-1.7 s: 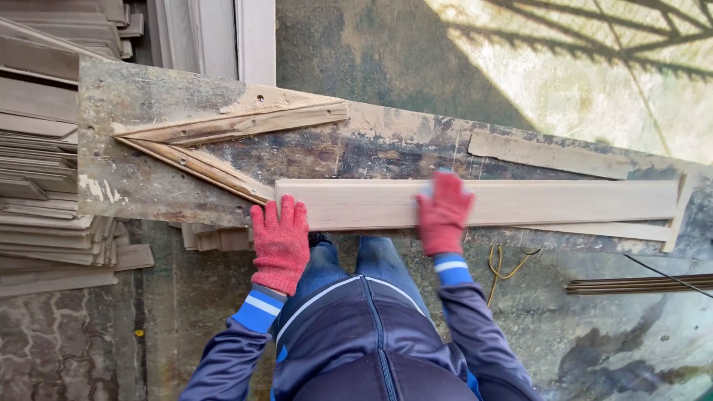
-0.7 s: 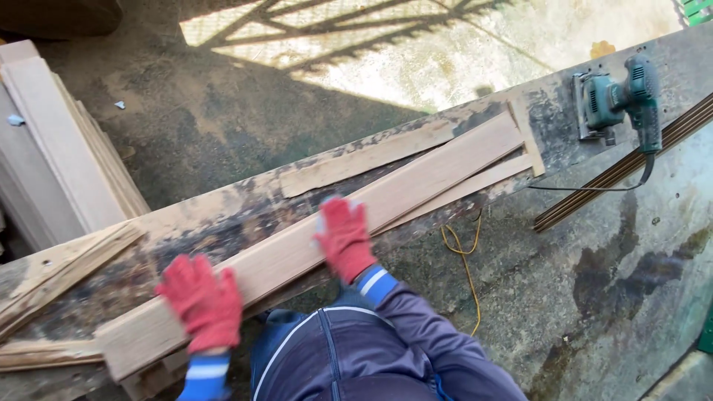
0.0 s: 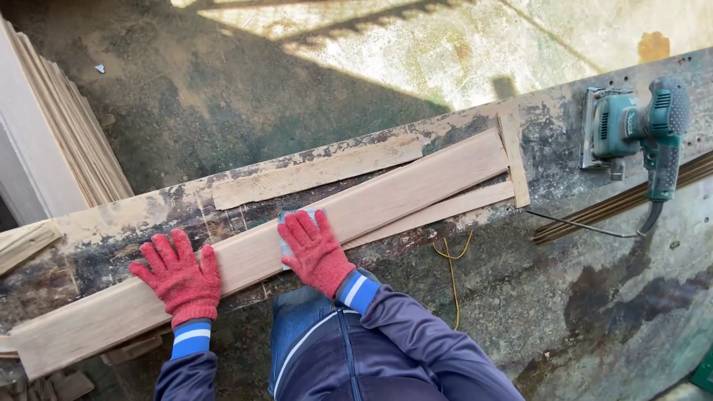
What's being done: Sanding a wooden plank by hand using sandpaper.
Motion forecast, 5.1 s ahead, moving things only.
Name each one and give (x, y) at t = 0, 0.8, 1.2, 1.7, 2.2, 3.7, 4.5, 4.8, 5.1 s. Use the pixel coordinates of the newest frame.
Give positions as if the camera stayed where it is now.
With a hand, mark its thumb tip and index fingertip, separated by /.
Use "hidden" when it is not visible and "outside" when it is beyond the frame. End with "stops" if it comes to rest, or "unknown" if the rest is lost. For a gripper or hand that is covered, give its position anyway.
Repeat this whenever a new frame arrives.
long pale wooden plank: (273, 247) (269, 247) (258, 252) (255, 252) (252, 254) (292, 239) (297, 238) stops
light blue sandpaper piece: (299, 234) (329, 209) (370, 194) (415, 180) (320, 207) (501, 149) (425, 191) (492, 168) (489, 169)
left hand: (210, 247)/(176, 233) (210, 246)/(175, 228) (211, 246)/(176, 230) (209, 246)/(174, 230) (193, 252)/(159, 239) (340, 205)/(315, 186) stops
right hand: (281, 260)/(279, 225) (310, 238)/(309, 203) (347, 216)/(358, 184) (397, 184)/(421, 159) (299, 228)/(303, 193) (478, 149)/(499, 131) (406, 212)/(411, 179) (476, 175)/(496, 154) (478, 180)/(489, 157)

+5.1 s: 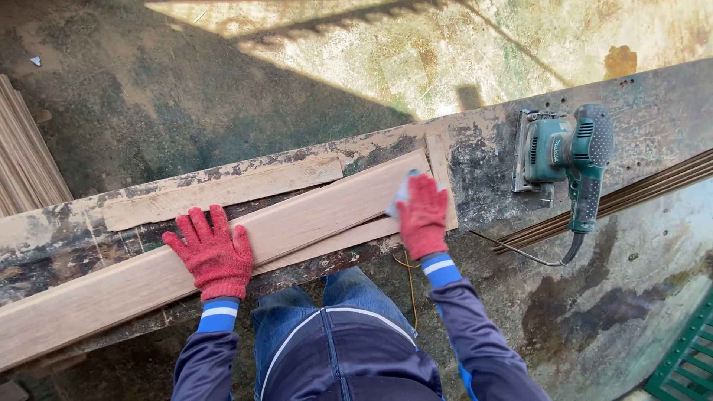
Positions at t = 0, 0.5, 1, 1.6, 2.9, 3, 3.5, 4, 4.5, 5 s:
long pale wooden plank: (184, 266) (183, 268) (183, 268) (180, 268) (120, 295) (120, 292) (87, 308) stops
light blue sandpaper piece: (412, 192) (423, 188) (426, 186) (363, 191) (309, 220) (290, 230) (256, 241) (323, 207) (306, 216) (315, 216)
left hand: (240, 226)/(215, 207) (240, 227)/(214, 207) (241, 228)/(216, 207) (241, 228)/(215, 207) (176, 260)/(157, 239) (175, 260)/(157, 238) (172, 260)/(154, 237) stops
right hand: (400, 203)/(414, 178) (406, 198)/(423, 172) (409, 198)/(423, 171) (345, 202)/(358, 173) (290, 237)/(297, 203) (271, 255)/(271, 219) (236, 260)/(242, 226) (307, 215)/(328, 191) (290, 228)/(306, 201) (292, 229)/(307, 200)

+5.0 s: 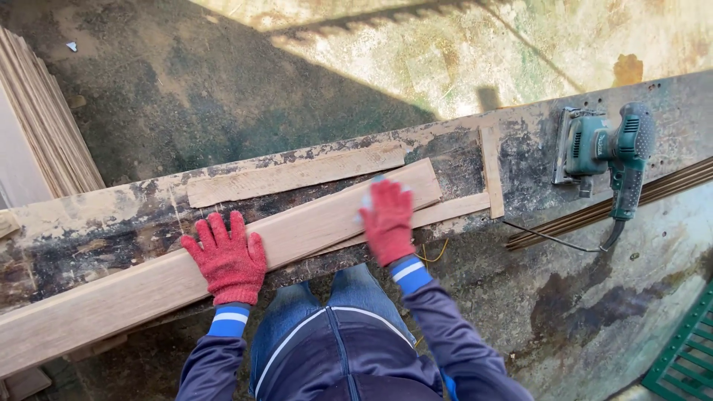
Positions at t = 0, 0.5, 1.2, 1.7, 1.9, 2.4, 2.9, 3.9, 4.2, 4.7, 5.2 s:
light blue sandpaper piece: (381, 197) (371, 200) (354, 210) (344, 216) (413, 192) (398, 197) (377, 201) (418, 176) (341, 209) (337, 213) (406, 198)
right hand: (359, 209)/(373, 183) (351, 215)/(355, 189) (342, 226)/(335, 206) (332, 233)/(324, 214) (396, 202)/(395, 185) (379, 209)/(380, 193) (357, 217)/(355, 198) (394, 191)/(400, 166) (327, 234)/(323, 204) (323, 241)/(320, 210) (381, 211)/(393, 186)

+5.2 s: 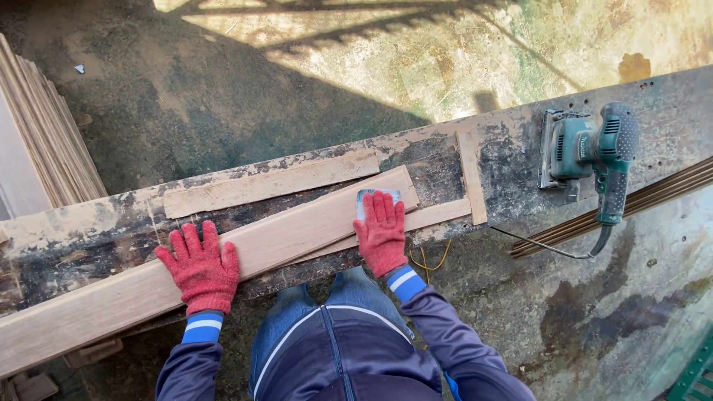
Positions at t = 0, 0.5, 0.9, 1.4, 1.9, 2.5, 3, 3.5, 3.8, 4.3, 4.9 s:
long pale wooden plank: (165, 284) (167, 286) (160, 292) (151, 294) (162, 288) stops
light blue sandpaper piece: (378, 206) (308, 226) (373, 196) (268, 237) (318, 215) (306, 226) (309, 228) (317, 232) (346, 215) (314, 229) (317, 227)
right hand: (353, 220)/(366, 194) (301, 247)/(291, 224) (367, 214)/(376, 192) (261, 262)/(268, 232) (328, 226)/(314, 208) (306, 238)/(299, 217) (313, 240)/(304, 221) (327, 241)/(313, 226) (348, 223)/(341, 206) (317, 238)/(310, 222) (328, 232)/(316, 219)

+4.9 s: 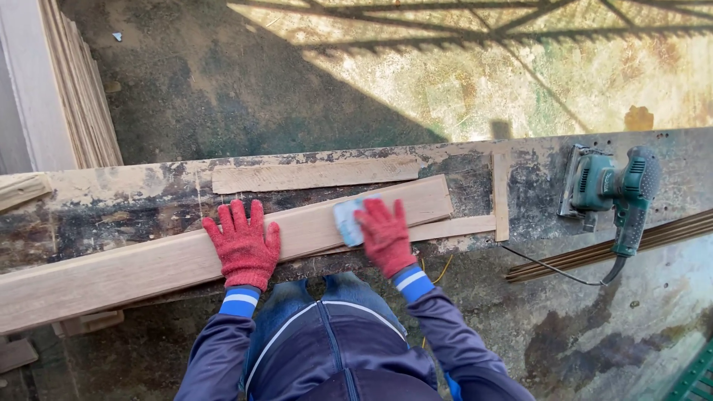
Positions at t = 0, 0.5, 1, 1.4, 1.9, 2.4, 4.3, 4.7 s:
long pale wooden plank: (206, 255) (207, 256) (209, 255) (194, 258) (230, 250) (167, 268) (106, 273) (152, 267)
light blue sandpaper piece: (354, 221) (373, 207) (357, 217) (347, 217) (324, 221) (329, 216) (362, 211) (403, 201)
left hand: (273, 225)/(256, 203) (274, 224)/(256, 203) (273, 225)/(256, 203) (270, 226)/(251, 204) outside outside unknown
right hand: (364, 227)/(354, 213) (381, 217)/(371, 201) (363, 225)/(354, 208) (346, 228)/(342, 205) (323, 226)/(324, 213) (325, 222)/(337, 200) (340, 214)/(359, 194) (383, 206)/(399, 186)

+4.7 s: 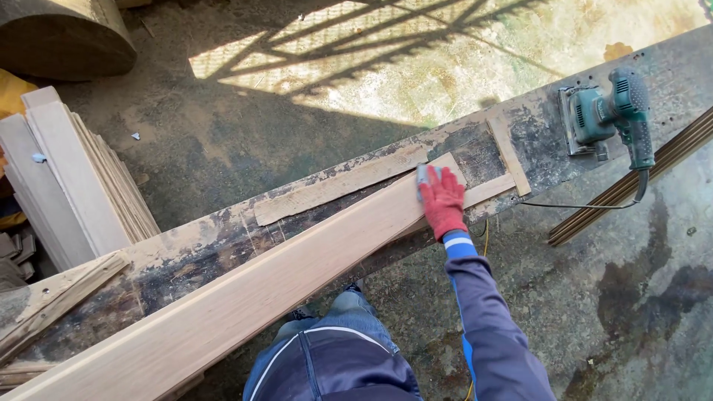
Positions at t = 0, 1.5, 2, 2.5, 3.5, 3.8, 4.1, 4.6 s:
long pale wooden plank: (234, 303) (239, 277) (258, 279) (243, 299) (282, 282) (301, 264) (309, 258) (304, 264)
light blue sandpaper piece: (428, 180) (420, 188) (147, 357) outside (181, 334) (240, 297) (297, 253) (309, 258)
right hand: (412, 190)/(420, 169) (411, 203)/(412, 179) (154, 387)/(128, 365) outside (181, 357)/(167, 327) (233, 313)/(232, 285) (288, 269)/(292, 241) (311, 272)/(305, 241)

